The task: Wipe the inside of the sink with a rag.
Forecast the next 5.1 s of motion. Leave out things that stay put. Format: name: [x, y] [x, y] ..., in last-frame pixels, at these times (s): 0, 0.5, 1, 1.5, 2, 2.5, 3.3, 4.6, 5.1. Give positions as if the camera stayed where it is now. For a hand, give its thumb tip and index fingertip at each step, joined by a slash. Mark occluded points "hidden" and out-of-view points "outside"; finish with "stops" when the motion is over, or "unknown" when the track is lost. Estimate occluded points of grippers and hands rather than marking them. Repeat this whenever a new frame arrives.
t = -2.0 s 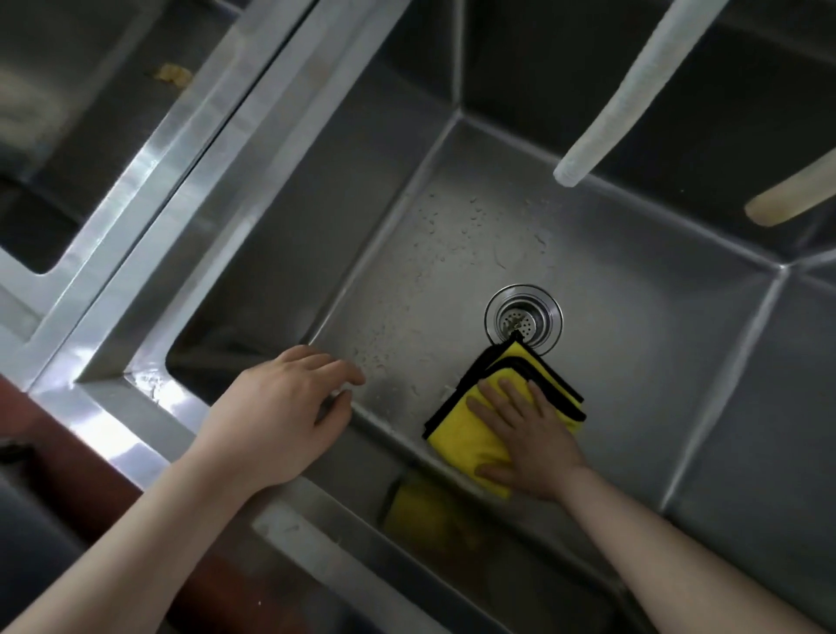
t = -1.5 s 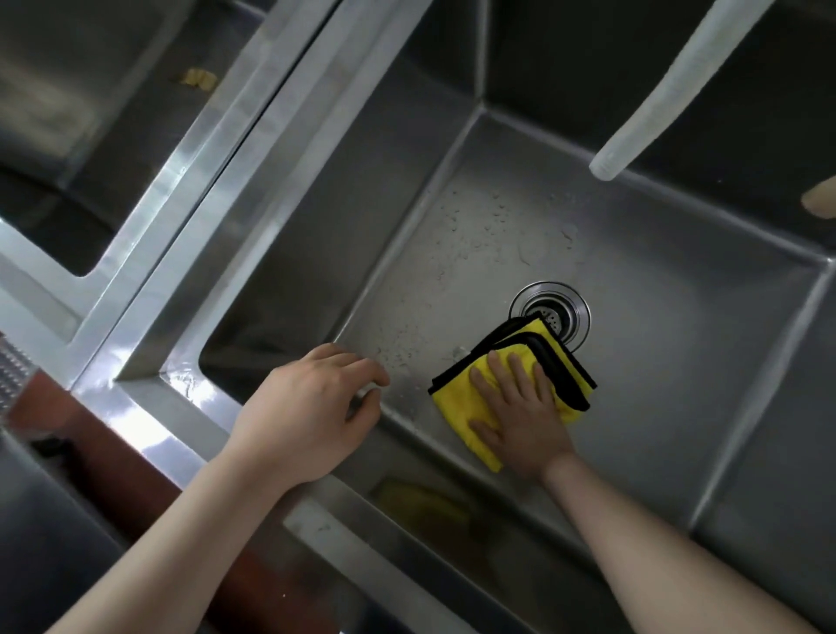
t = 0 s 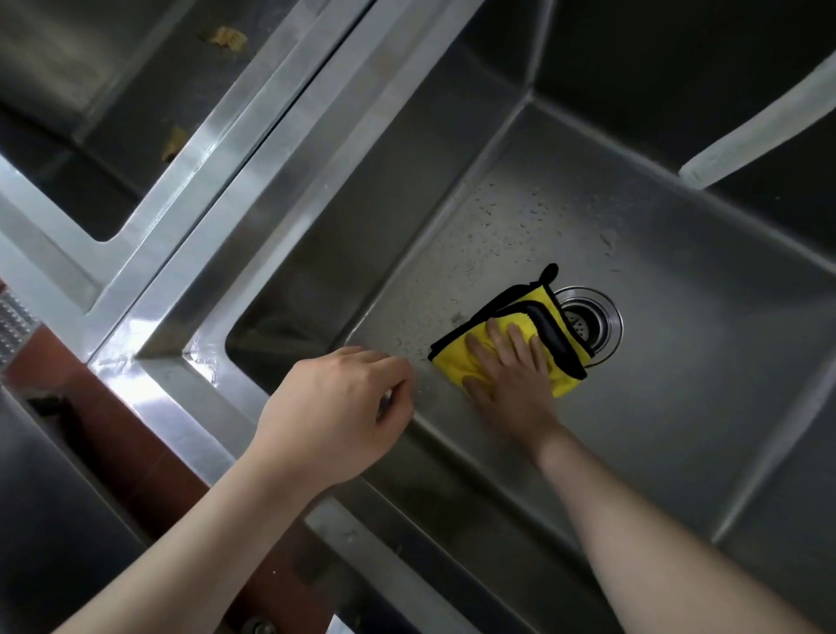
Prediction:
yellow rag with black trim: [515, 342] [477, 385] [472, 357] [486, 306] [446, 355] [444, 345] [434, 343] [455, 283] [477, 253]
left hand: [402, 382]/[408, 398] [405, 380]/[413, 399] [409, 377]/[414, 396] [405, 378]/[415, 395] [383, 364]/[379, 378] [338, 354]/[332, 377] [333, 349]/[321, 377] [375, 296]/[402, 275] [398, 166]/[425, 119]
right hand: [468, 374]/[472, 337] [444, 430]/[425, 403] [431, 394]/[434, 344] [434, 338]/[446, 294] [395, 405]/[395, 364] [397, 383]/[399, 336] [391, 403]/[384, 362] [404, 314]/[403, 277] [434, 286]/[436, 264]

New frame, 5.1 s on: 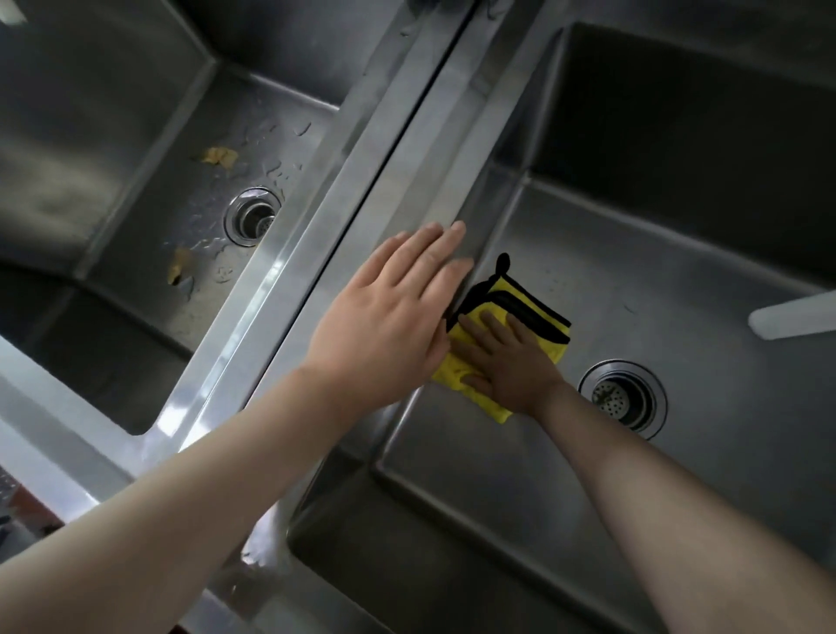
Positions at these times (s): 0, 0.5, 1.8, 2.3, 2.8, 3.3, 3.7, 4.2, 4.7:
yellow rag with black trim: [503, 340] [524, 288] [545, 249] [535, 327] [582, 257] [596, 254] [585, 305] [612, 294] [647, 262]
left hand: [436, 314]/[455, 261] [439, 303]/[456, 261] [432, 310]/[453, 265] [437, 310]/[452, 269] [434, 310]/[453, 270] [433, 309]/[451, 271] [434, 309]/[454, 271] [441, 319]/[446, 281] [506, 384]/[514, 315]
right hand: [467, 381]/[462, 352] [489, 316]/[479, 287] [518, 275]/[520, 252] [515, 356]/[509, 325] [563, 285]/[554, 246] [572, 270]/[572, 250] [564, 337]/[559, 306] [601, 322]/[586, 295] [635, 283]/[623, 250]

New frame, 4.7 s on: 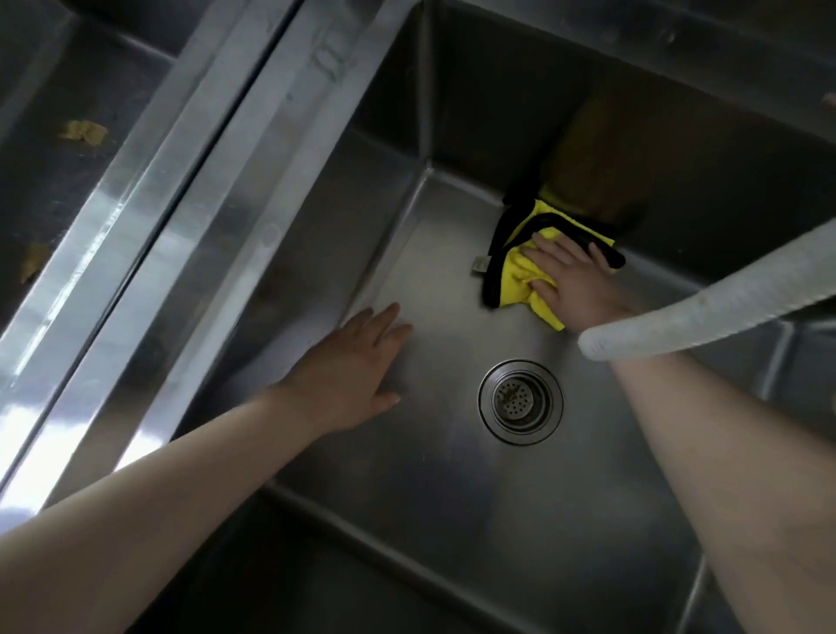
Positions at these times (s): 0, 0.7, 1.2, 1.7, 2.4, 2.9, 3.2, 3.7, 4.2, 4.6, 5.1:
yellow rag with black trim: [546, 259] [532, 305] [550, 310] [606, 271] [593, 355] [582, 433] [590, 444] [604, 538] outside outside outside
left hand: [394, 392]/[405, 318] [390, 422]/[412, 336] [389, 422]/[412, 335] [391, 423]/[413, 335] [390, 424]/[412, 338] [391, 422]/[409, 356] [407, 452]/[405, 409] [432, 584]/[423, 557] outside outside outside
right hand: [535, 281]/[525, 246] [524, 343]/[518, 311] [555, 346]/[526, 311] [606, 303]/[601, 270] [588, 382]/[583, 354] [578, 465]/[567, 438] [593, 463]/[576, 440] [626, 516]/[608, 533] [638, 612]/outside outside outside

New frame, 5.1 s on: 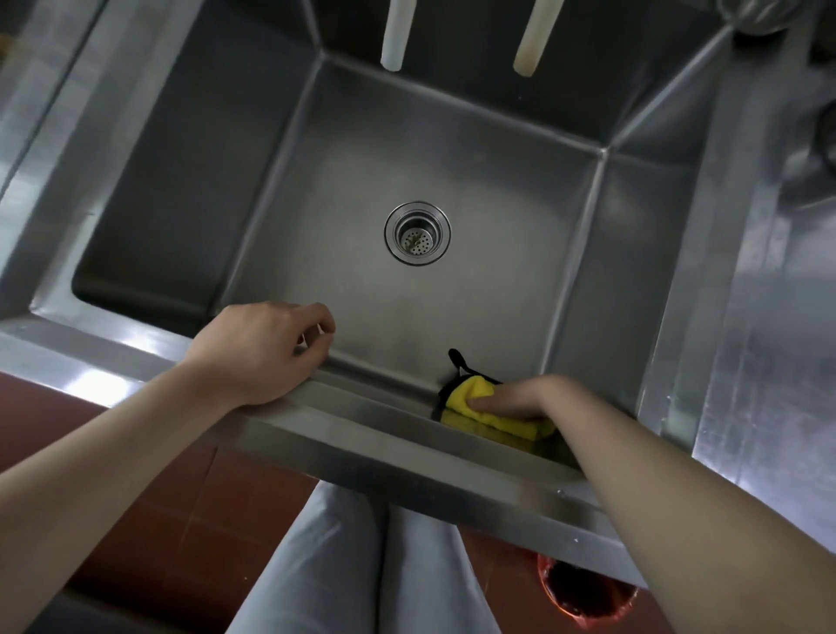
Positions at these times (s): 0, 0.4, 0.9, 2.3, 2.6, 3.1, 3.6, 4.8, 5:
yellow rag with black trim: [492, 405] [510, 413] [532, 429] [478, 410] [482, 416] [447, 404] [428, 391] [411, 400] [405, 389]
left hand: [327, 333]/[332, 331] [325, 330]/[333, 325] [323, 330]/[331, 324] [326, 326]/[336, 324] [327, 328]/[338, 323] [324, 328]/[334, 325] [313, 329]/[330, 328] [313, 335]/[328, 331] [307, 337]/[327, 332]
right hand: [452, 397]/[487, 393] [478, 396]/[494, 399] [503, 407]/[497, 410] [461, 389]/[455, 402] [447, 394]/[446, 406] [424, 380]/[419, 380] [407, 369]/[410, 369] [374, 385]/[370, 382] [373, 373]/[373, 383]

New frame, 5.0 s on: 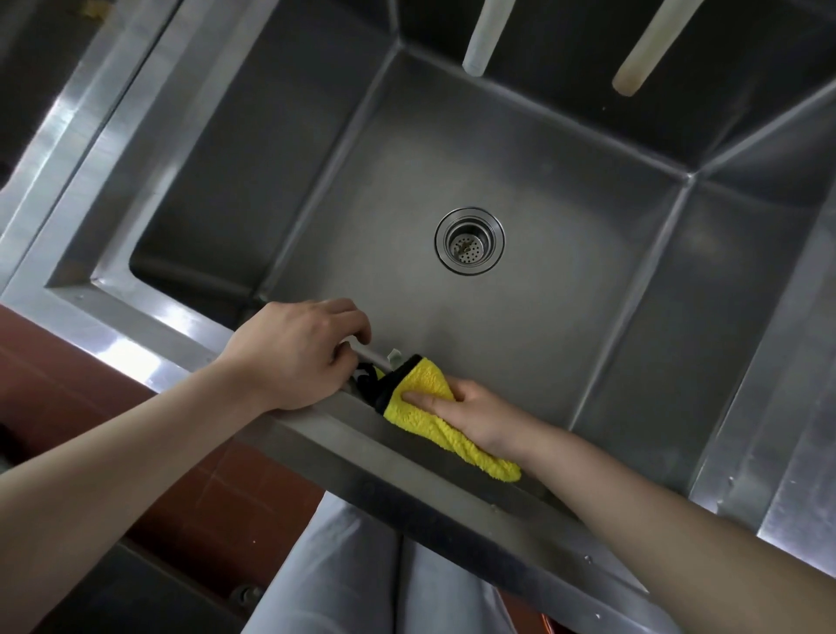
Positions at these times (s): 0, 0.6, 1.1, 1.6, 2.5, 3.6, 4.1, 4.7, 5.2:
yellow rag with black trim: [435, 413] [418, 388] [418, 382] [416, 375] [351, 367] [362, 352] [345, 345] [274, 345] [290, 330]
left hand: [343, 344]/[364, 340] [345, 341]/[367, 341] [346, 342]/[367, 342] [340, 331]/[369, 327] [275, 280]/[285, 284] [273, 278]/[288, 289] [270, 274]/[286, 286] [210, 251]/[237, 250] [192, 255]/[213, 255]
right hand: [404, 393]/[402, 399] [397, 367]/[407, 368] [394, 365]/[405, 367] [394, 343]/[406, 365] [318, 331]/[333, 357] [331, 329]/[351, 328] [317, 304]/[336, 335] [239, 307]/[275, 339] [255, 302]/[286, 336]

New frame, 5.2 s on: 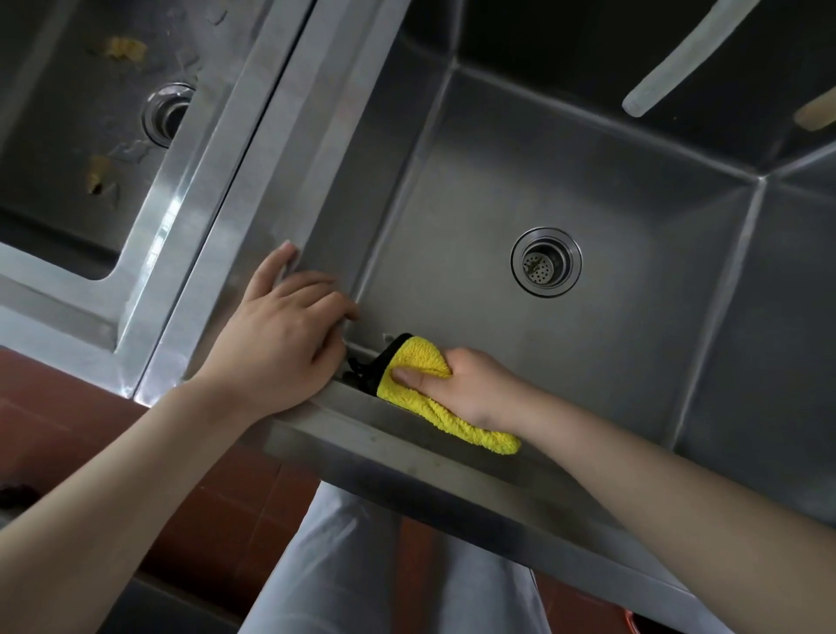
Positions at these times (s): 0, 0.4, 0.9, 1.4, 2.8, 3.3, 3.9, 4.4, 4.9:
yellow rag with black trim: [435, 391] [422, 380] [411, 373] [408, 367] [358, 357] [363, 356] [360, 348] [325, 344] [356, 342]
left hand: [332, 325]/[342, 319] [331, 326]/[342, 321] [331, 329]/[344, 322] [329, 321]/[352, 307] [276, 322]/[281, 269] [263, 327]/[281, 271] [247, 323]/[280, 273] [247, 328]/[278, 270] [258, 331]/[281, 271]
right hand: [394, 365]/[430, 397] [385, 362]/[399, 366] [383, 360]/[402, 359] [381, 347]/[400, 345] [324, 337]/[341, 342] [338, 336]/[358, 336] [333, 319]/[344, 337] [279, 334]/[309, 347] [324, 319]/[330, 315]

